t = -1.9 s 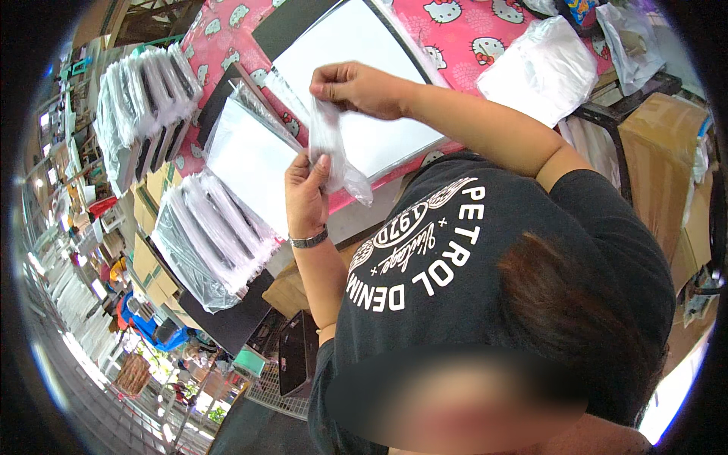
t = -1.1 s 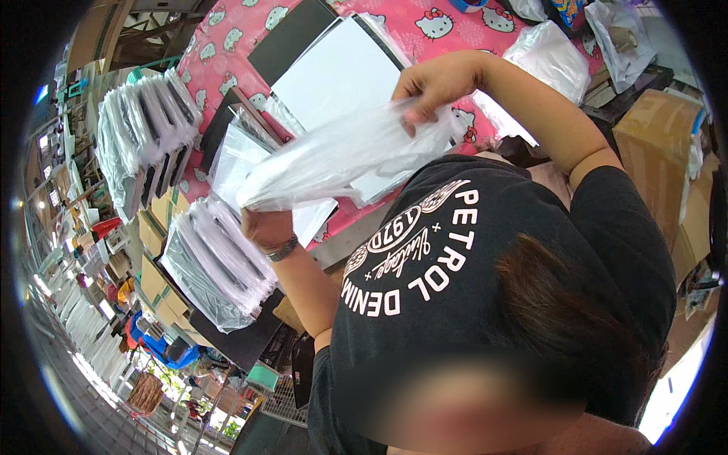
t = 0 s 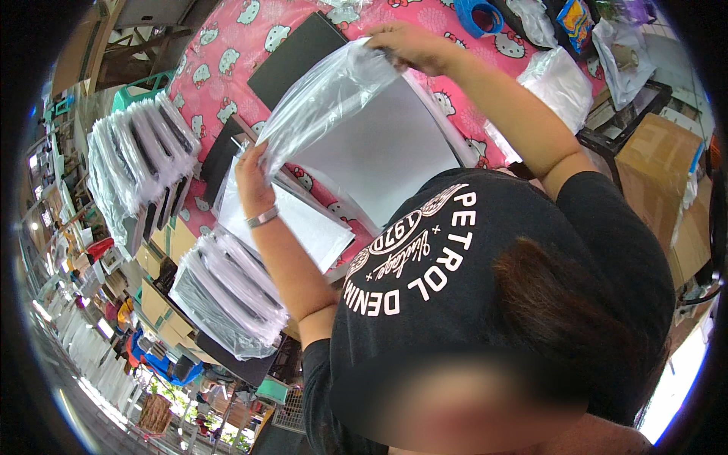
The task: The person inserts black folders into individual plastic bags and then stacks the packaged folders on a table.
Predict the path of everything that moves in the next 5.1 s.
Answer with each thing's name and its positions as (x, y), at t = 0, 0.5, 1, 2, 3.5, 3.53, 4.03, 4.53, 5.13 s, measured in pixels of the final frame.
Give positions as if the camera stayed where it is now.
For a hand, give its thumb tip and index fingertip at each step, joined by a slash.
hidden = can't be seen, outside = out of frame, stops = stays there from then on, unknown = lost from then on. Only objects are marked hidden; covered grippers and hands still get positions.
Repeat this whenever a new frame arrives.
clear plastic bag: (324, 100) (377, 134) (393, 154) (291, 215) (380, 155) (379, 151) (388, 150) (388, 161) hidden
black and white folder: (362, 142) (387, 151) (399, 163) (292, 233) (401, 186) (400, 181) (401, 168) (405, 177) hidden
small stack of bagged folders: (290, 218) (290, 218) (290, 218) (289, 225) (380, 158) (380, 154) (388, 153) (391, 164) hidden
stack of bagged folders: (438, 119) (438, 119) (438, 119) (438, 119) (438, 119) (438, 119) (400, 170) (415, 181) (502, 331)
left hand: (258, 145)/(267, 139) (349, 201)/(347, 206) (395, 244)/(402, 246) (290, 257)/(276, 260) (311, 157)/(294, 147) (311, 157)/(291, 147) (317, 147)/(323, 146) (339, 181)/(350, 177) (299, 262)/(294, 237)
right hand: (369, 47)/(359, 47) (454, 135)/(445, 127) (478, 200)/(474, 196) (305, 209)/(310, 175) (400, 86)/(383, 85) (403, 84)/(385, 81) (390, 93)/(421, 77) (416, 149)/(436, 124) (432, 184)/(424, 128)

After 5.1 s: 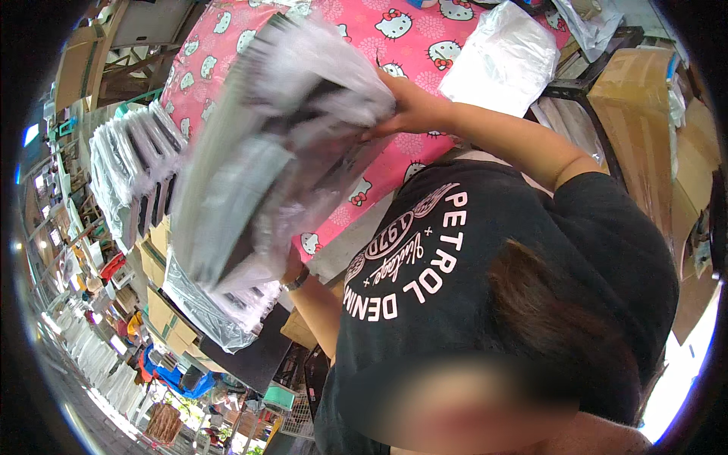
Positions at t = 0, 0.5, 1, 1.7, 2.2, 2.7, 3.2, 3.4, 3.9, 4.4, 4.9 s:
stack of bagged folders: (284, 154) (305, 204) (405, 116) (360, 128) (376, 138) (379, 169) (360, 157) (371, 168) (314, 187) (196, 341) (198, 316)
left hand: (260, 231)/(258, 210) (298, 241)/(290, 224) (357, 229)/(317, 204) (344, 200)/(320, 190) (335, 210)/(334, 194) (339, 203)/(332, 193) (342, 228)/(315, 221) (340, 245)/(308, 235) (322, 245)/(301, 237) (168, 342)/(170, 340) (197, 327)/(199, 322)
right hand: (370, 137)/(356, 86) (347, 161)/(336, 142) (359, 206)/(308, 199) (429, 88)/(421, 58) (339, 215)/(325, 210) (357, 207)/(341, 200) (427, 95)/(403, 75) (433, 103)/(416, 94) (403, 128)/(382, 105) (207, 313)/(211, 298) (213, 307)/(216, 283)

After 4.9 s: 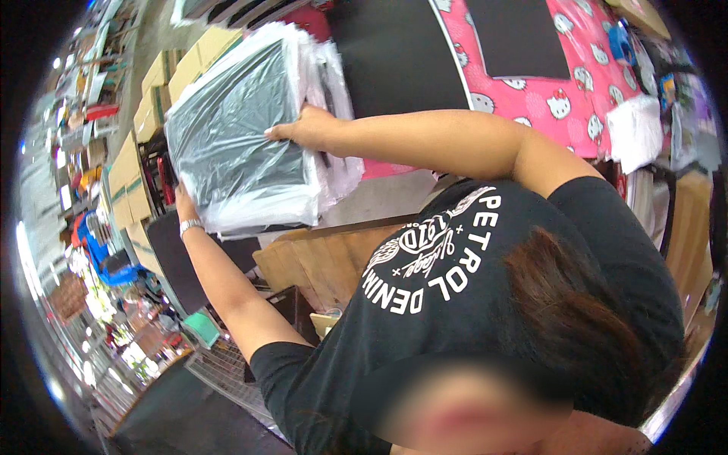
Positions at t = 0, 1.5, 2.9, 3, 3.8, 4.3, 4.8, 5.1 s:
stack of bagged folders: (245, 131) (524, 34) stops
flat pile of white plastic bags: (635, 132) (635, 132) (658, 149) (661, 141) (608, 102) (620, 103) (632, 96) (640, 100)
left hand: (180, 181)/(184, 179) (448, 148)/(460, 159) (654, 124)/(640, 126) (645, 114)/(634, 114) (544, 28)/(537, 18) (550, 82)/(551, 55) (550, 64)/(546, 53) (571, 87)/(565, 73)
right hand: (270, 138)/(288, 117) (531, 79)/(527, 82) (641, 136)/(647, 137) (634, 118)/(639, 114) (585, 139)/(579, 142) (592, 123)/(597, 108) (589, 104)/(595, 91) (587, 100)/(589, 93)

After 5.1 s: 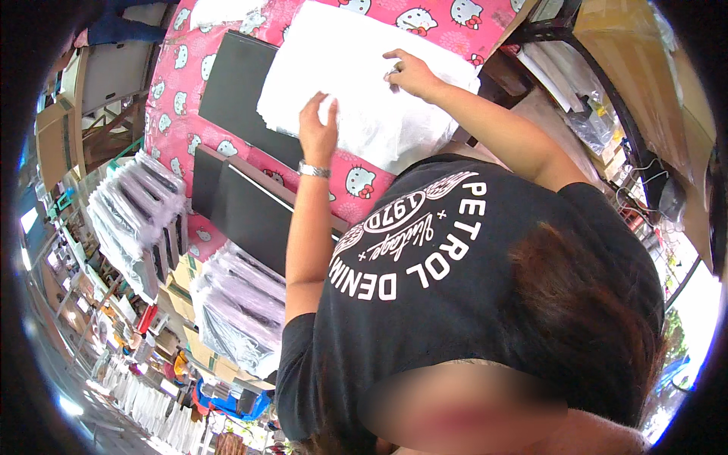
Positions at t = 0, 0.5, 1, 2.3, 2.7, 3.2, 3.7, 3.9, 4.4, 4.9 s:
stack of black folders: (241, 93) (241, 93) (242, 89) (215, 109) (256, 94) (210, 114) (237, 100) (286, 106) (240, 89) (240, 89)
clear pack of plastic bags: (227, 11) (227, 11) (227, 11) (227, 11) (227, 11) (227, 11) (227, 11) (227, 11) outside (222, 31)
left hand: (347, 105)/(334, 93) (318, 110)/(302, 92) (252, 123)/(259, 131) (191, 150)/(197, 141) (236, 116)/(240, 117) (181, 128)/(174, 138) (211, 147)/(204, 146) (260, 134)/(254, 137) (229, 13)/(241, 21) (210, 84)/(212, 78)
right hand: (382, 78)/(382, 59) (442, 82)/(438, 57) (375, 131)/(351, 106) (368, 42)/(375, 17) (375, 49)/(371, 22) (372, 54)/(366, 27) (362, 61)/(358, 36) (369, 67)/(355, 44) (373, 69)/(358, 48) (359, 23)/(359, 13)

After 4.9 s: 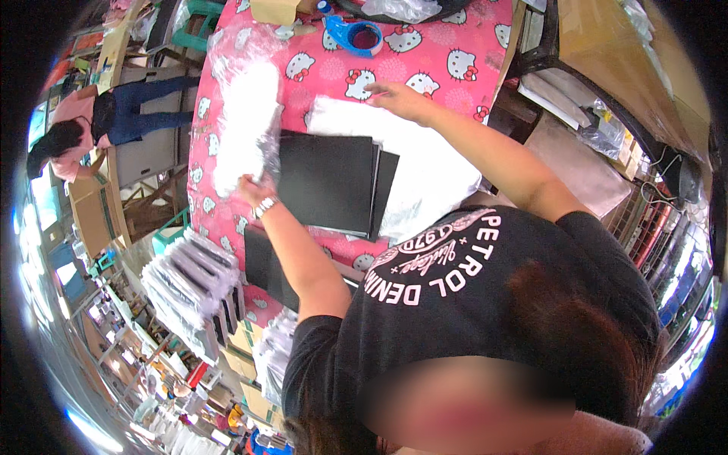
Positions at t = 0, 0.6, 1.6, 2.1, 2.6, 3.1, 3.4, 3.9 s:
clear pack of plastic bags: (248, 119) (286, 151) (386, 191) (384, 189) (404, 179) (421, 175) (457, 164) (568, 190)
bunch of translucent plastic bags: hidden hidden hidden hidden hidden (473, 162) (563, 151) (646, 230)
left hand: (248, 171)/(248, 165) (281, 164)/(285, 152) (306, 190)/(307, 182) (303, 205)/(309, 189) (296, 186)/(309, 174) (291, 193)/(278, 191) (423, 153)/(403, 109) (589, 212)/(588, 204)
right hand: (372, 104)/(369, 92) (371, 109)/(366, 100) (422, 184)/(405, 180) (362, 169)/(354, 168) (452, 150)/(435, 140) (495, 151)/(487, 146) (601, 157)/(599, 152) (666, 247)/(667, 241)

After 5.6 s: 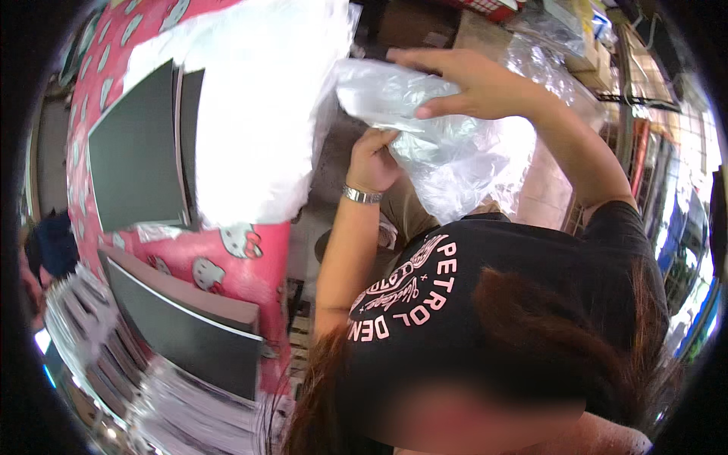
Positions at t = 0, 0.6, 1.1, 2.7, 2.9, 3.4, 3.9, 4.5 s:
bunch of translucent plastic bags: (432, 136) (426, 231) (345, 314) (266, 314) (269, 316) (291, 326) (279, 316) (396, 212)
small crumpled plastic scrap: hidden hidden hidden (580, 60) (398, 188) hidden hidden (440, 129)
left hand: (387, 132)/(402, 108) (363, 253)/(355, 230) (312, 370)/(279, 362) (215, 375)/(211, 352) (219, 378)/(216, 354) (186, 397)/(178, 376) (288, 363)/(270, 351) (337, 229)/(344, 216)
right hand: (431, 92)/(416, 60) (431, 196)/(408, 173) (494, 95)/(488, 87) (562, 47)/(565, 39) (401, 211)/(380, 171) (289, 266)/(258, 259) (327, 283)/(323, 289) (437, 127)/(422, 117)

